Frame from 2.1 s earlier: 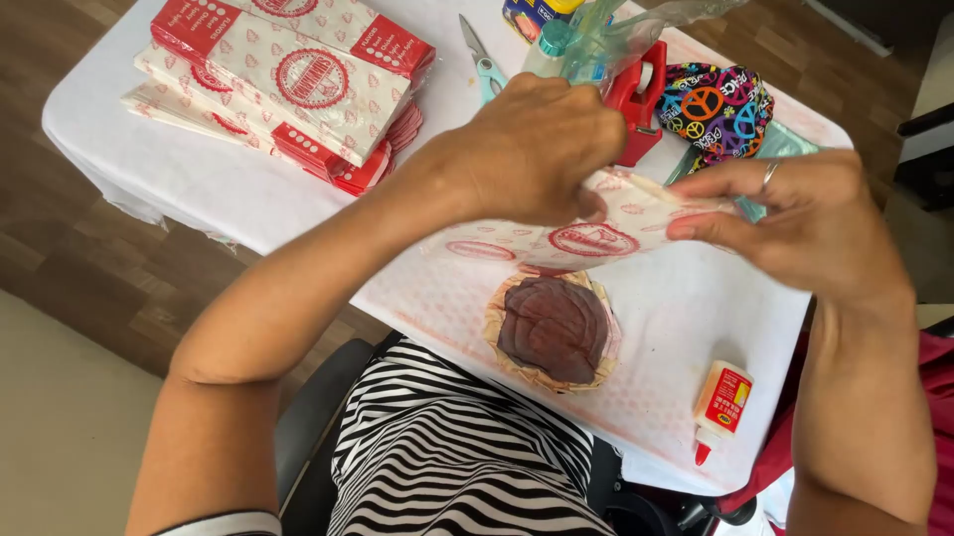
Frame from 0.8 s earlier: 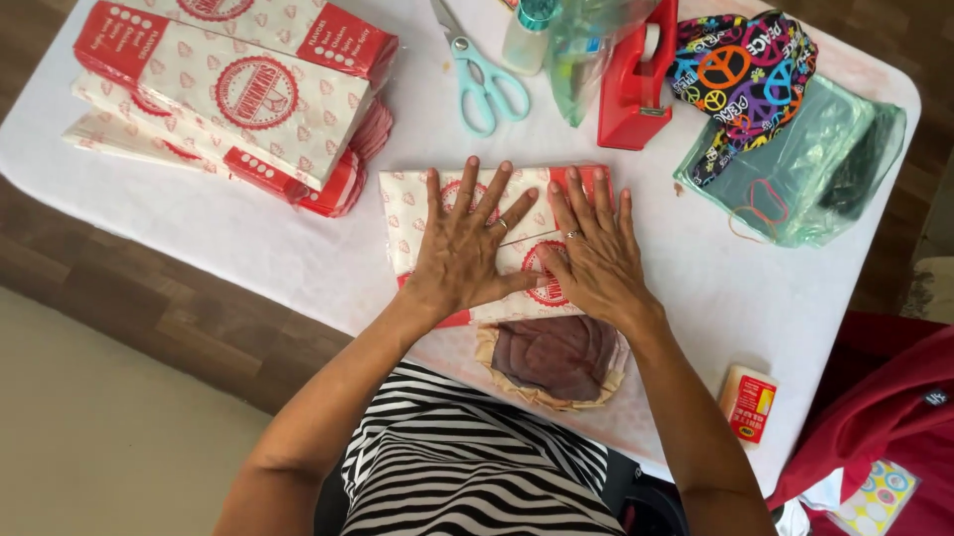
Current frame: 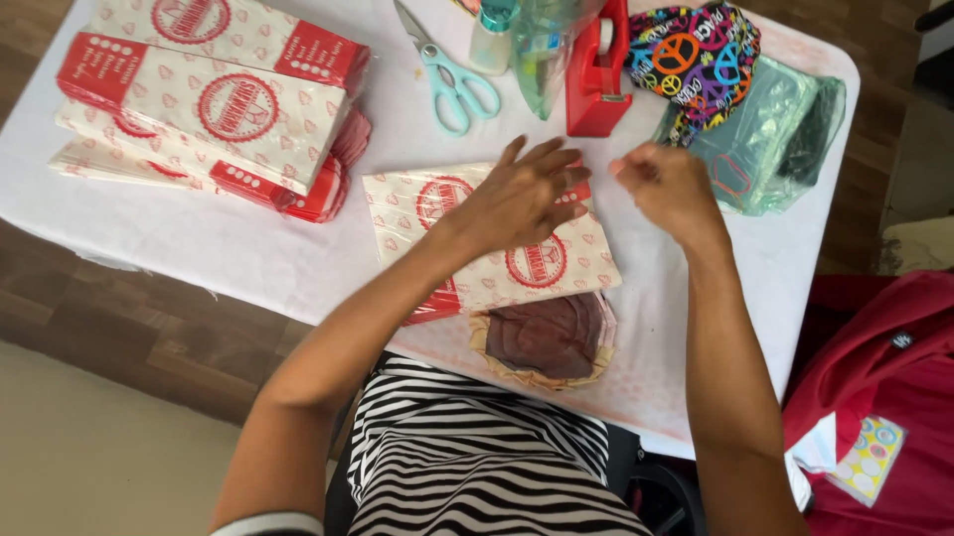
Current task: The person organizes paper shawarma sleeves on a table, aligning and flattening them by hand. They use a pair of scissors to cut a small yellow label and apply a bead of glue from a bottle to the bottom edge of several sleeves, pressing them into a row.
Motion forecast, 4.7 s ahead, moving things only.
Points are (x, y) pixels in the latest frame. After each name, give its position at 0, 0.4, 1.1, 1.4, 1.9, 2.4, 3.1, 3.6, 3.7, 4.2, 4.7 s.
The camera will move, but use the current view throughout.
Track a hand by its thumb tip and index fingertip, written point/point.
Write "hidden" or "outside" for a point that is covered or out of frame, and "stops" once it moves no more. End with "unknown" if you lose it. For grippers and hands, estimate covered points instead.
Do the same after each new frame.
wrapped pack of red and white shawarma sleeves: (489, 241) (493, 266) (543, 180) (549, 188) (615, 254) (617, 253) (608, 213) (607, 199) (606, 187) (550, 181) (497, 372)
left hand: (588, 212)/(590, 177) (563, 233)/(581, 197) (557, 175)/(520, 102) (601, 115)/(602, 104) (585, 227)/(585, 245) (593, 225)/(597, 222) (586, 182)/(597, 171) (589, 163)/(596, 156) (598, 125)/(619, 44) (632, 229)/(642, 143) (423, 120)/(462, 24)
right hand: (608, 173)/(615, 170) (586, 271)/(597, 264) (637, 186)/(667, 115) (654, 135)/(679, 113) (634, 70)/(631, 85) (630, 69)/(635, 67) (749, 182)/(762, 190) (707, 185)/(730, 186) (712, 164)/(726, 173) (708, 115)/(726, 136) (707, 264)/(697, 250)

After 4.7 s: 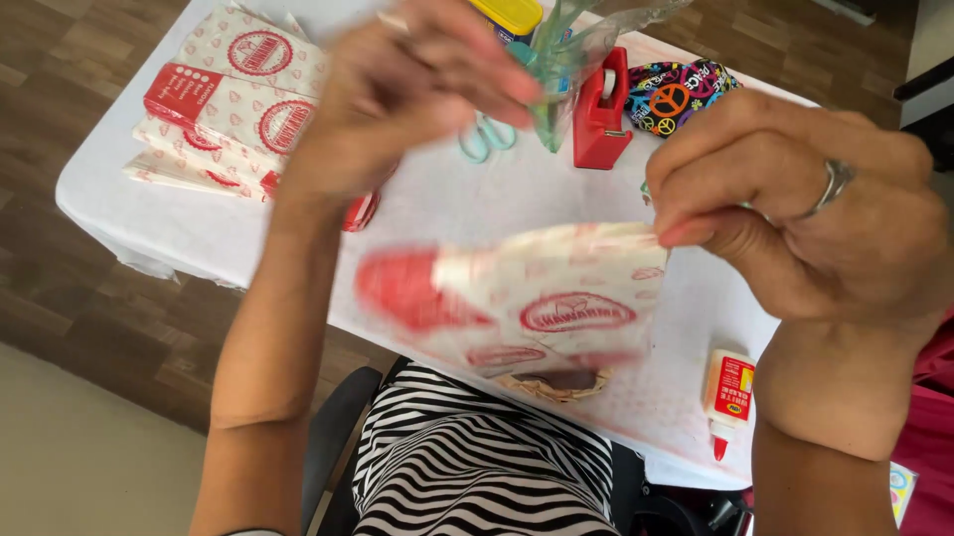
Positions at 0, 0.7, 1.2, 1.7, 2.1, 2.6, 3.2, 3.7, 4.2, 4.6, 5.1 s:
wrapped pack of red and white shawarma sleeves: (514, 305) (638, 211) (590, 209) (629, 190) (626, 169) (558, 228) (546, 202) (543, 193) (489, 210) (467, 212) (466, 210)
left hand: (470, 113)/(500, 52) (625, 210)/(613, 185) (535, 173)/(525, 141) (539, 180)/(536, 164) (528, 222)/(519, 212) (443, 213)/(424, 229) (436, 187)/(420, 192) (437, 177)/(421, 180) (418, 178)/(419, 163) (393, 169)/(406, 137) (408, 153)/(406, 140)
right hand: (669, 212)/(665, 210) (615, 94)/(628, 111) (535, 137)/(545, 139) (742, 56)/(751, 39) (665, 146)/(662, 138) (623, 119)/(611, 128) (618, 138)/(618, 144) (596, 156)/(599, 159) (638, 90)/(650, 106) (477, 110)/(482, 124) (482, 101)/(487, 105)

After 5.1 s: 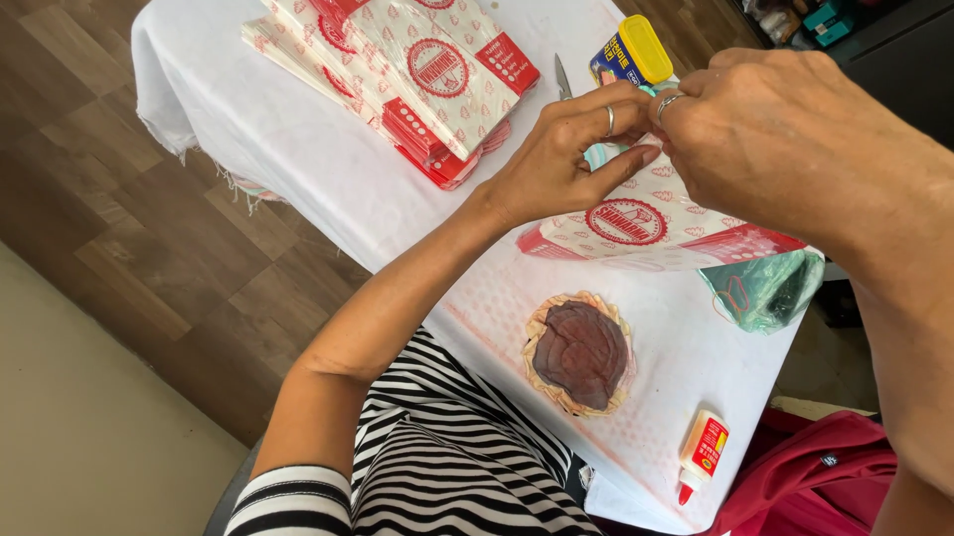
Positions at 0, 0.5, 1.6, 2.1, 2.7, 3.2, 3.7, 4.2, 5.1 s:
wrapped pack of red and white shawarma sleeves: (656, 216) (676, 215) (679, 212) (683, 216) (726, 223) (718, 221) (721, 220) (730, 210) (698, 210)
left hand: (657, 148)/(656, 136) (671, 154)/(683, 136) (666, 136)/(701, 113) (714, 155)/(709, 127) (724, 160)/(725, 157) (718, 150)/(721, 149) (719, 151)/(724, 149) (731, 143)/(733, 136) (702, 157)/(712, 141)
right hand: (711, 129)/(710, 135) (696, 136)/(711, 83) (700, 135)/(681, 151) (730, 198)/(738, 187) (702, 186)/(697, 198) (709, 191)/(708, 192) (682, 228)/(688, 216) (825, 187)/(825, 182) (752, 149)/(728, 149)

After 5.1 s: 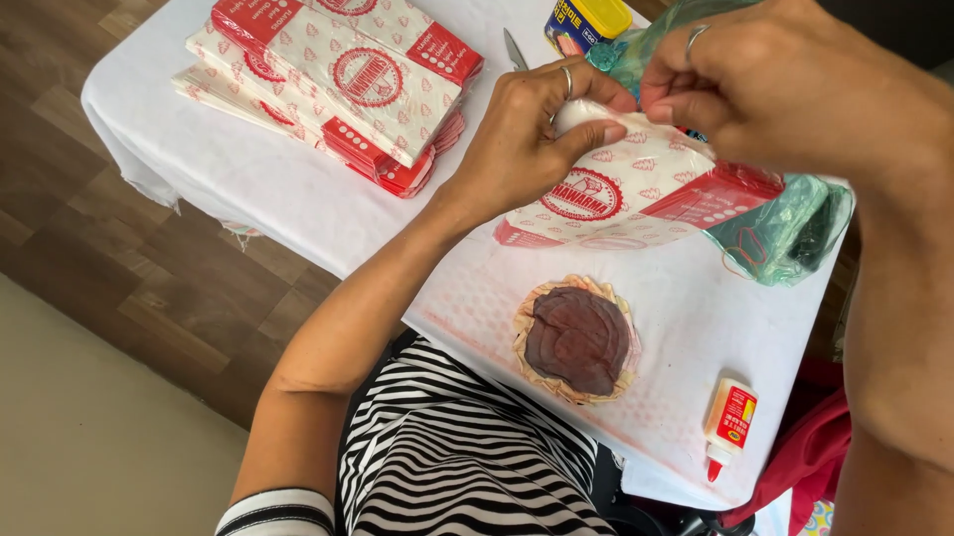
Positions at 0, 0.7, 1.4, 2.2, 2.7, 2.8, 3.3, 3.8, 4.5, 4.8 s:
wrapped pack of red and white shawarma sleeves: (634, 182) (638, 166) (536, 250) (516, 252) (535, 256) stops
translucent green plastic bag of labels: (648, 42) (648, 42) (648, 42) (648, 42) (648, 42) (681, 71) (739, 111) (785, 276) (759, 290) (758, 284)
left hand: (621, 125)/(627, 106) (633, 135)/(604, 39) (589, 261)/(585, 210) (574, 278)/(573, 225) (596, 232)/(599, 168) (600, 190)/(589, 148) (612, 130)/(627, 144) (697, 256)/(690, 206) (692, 234)/(689, 232) (688, 280)/(699, 238)
right hand: (684, 103)/(659, 107) (735, 191)/(705, 97) (641, 250)/(644, 202) (578, 265)/(585, 215) (705, 139)/(734, 106) (664, 109)/(766, 20) (854, 112)/(884, 95) (812, 344)/(802, 307) (784, 286)/(793, 274) (715, 292)/(726, 275)

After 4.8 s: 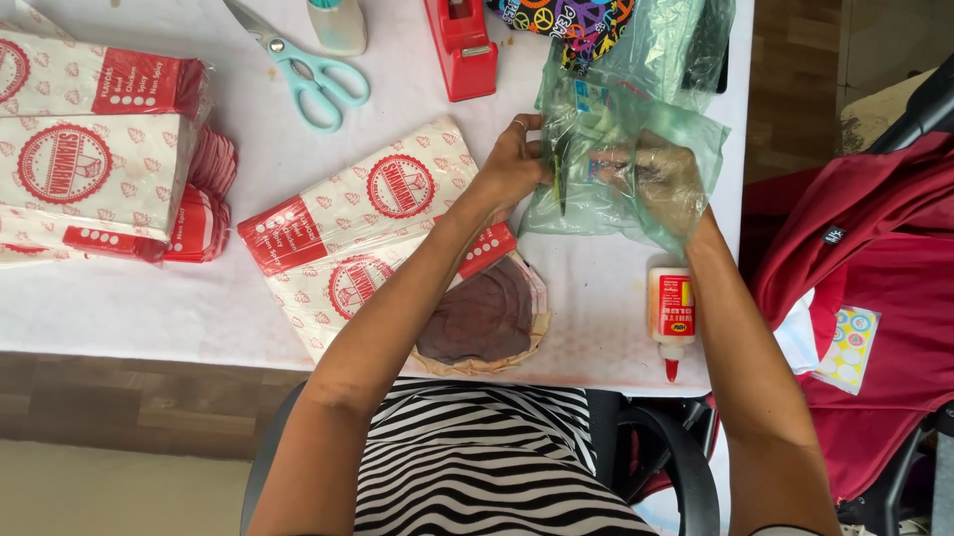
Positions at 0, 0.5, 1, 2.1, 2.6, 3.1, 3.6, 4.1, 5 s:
translucent green plastic bag of labels: (623, 156) (629, 150) (624, 150) (603, 149) stops
light blue scissors: (298, 63) (298, 63) (298, 63) (298, 63) (298, 63) (302, 71) (498, 227) (572, 387) (584, 382)
yellow label strip: (558, 182) (558, 182) (569, 187) (668, 268) (284, 241) (211, 263) (279, 287) (484, 297) (550, 304)
left hand: (555, 184)/(554, 126) (564, 182)/(557, 124) (567, 178)/(557, 123) (653, 259)/(654, 233) (355, 235)/(350, 221) (308, 248)/(310, 237) (359, 260)/(362, 265) (498, 281)/(500, 284) (545, 304)/(544, 301)
right hand: (597, 178)/(598, 155) (589, 182)/(592, 166) (582, 184)/(590, 171) (683, 256)/(697, 247) (426, 147)/(424, 133) (327, 129)/(342, 95) (536, 317)/(515, 261) (593, 443)/(585, 403) (595, 429)/(589, 404)

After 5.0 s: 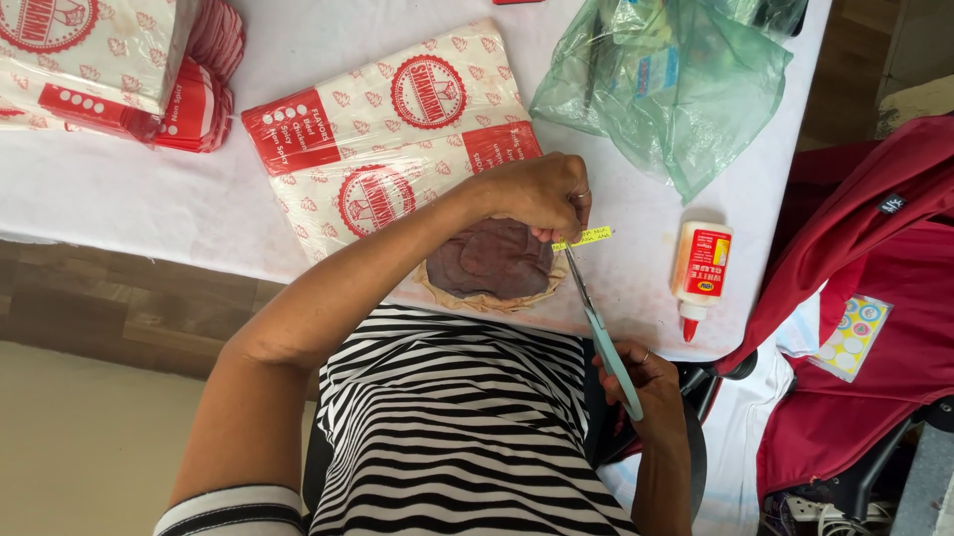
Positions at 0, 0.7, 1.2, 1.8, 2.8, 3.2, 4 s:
translucent green plastic bag of labels: (660, 82) (660, 82) (660, 82) (646, 65) (621, 68) stops
light blue scissors: (599, 331) (598, 329) (728, 335) (888, 283) outside outside outside
yellow label strip: (584, 238) (586, 237) (591, 143) hidden (608, 103) stops
left hand: (573, 242)/(572, 240) (570, 238)/(571, 240) (579, 144)/(589, 146) (736, 138)/(727, 161) (545, 101)/(524, 112) (320, 89)/(294, 99) (372, 176)/(370, 158)
right hand: (605, 379)/(599, 355) (602, 379)/(602, 363) (713, 384)/(732, 343) (856, 330)/(860, 331) (604, 42)/outside outside (533, 268)/(532, 258)

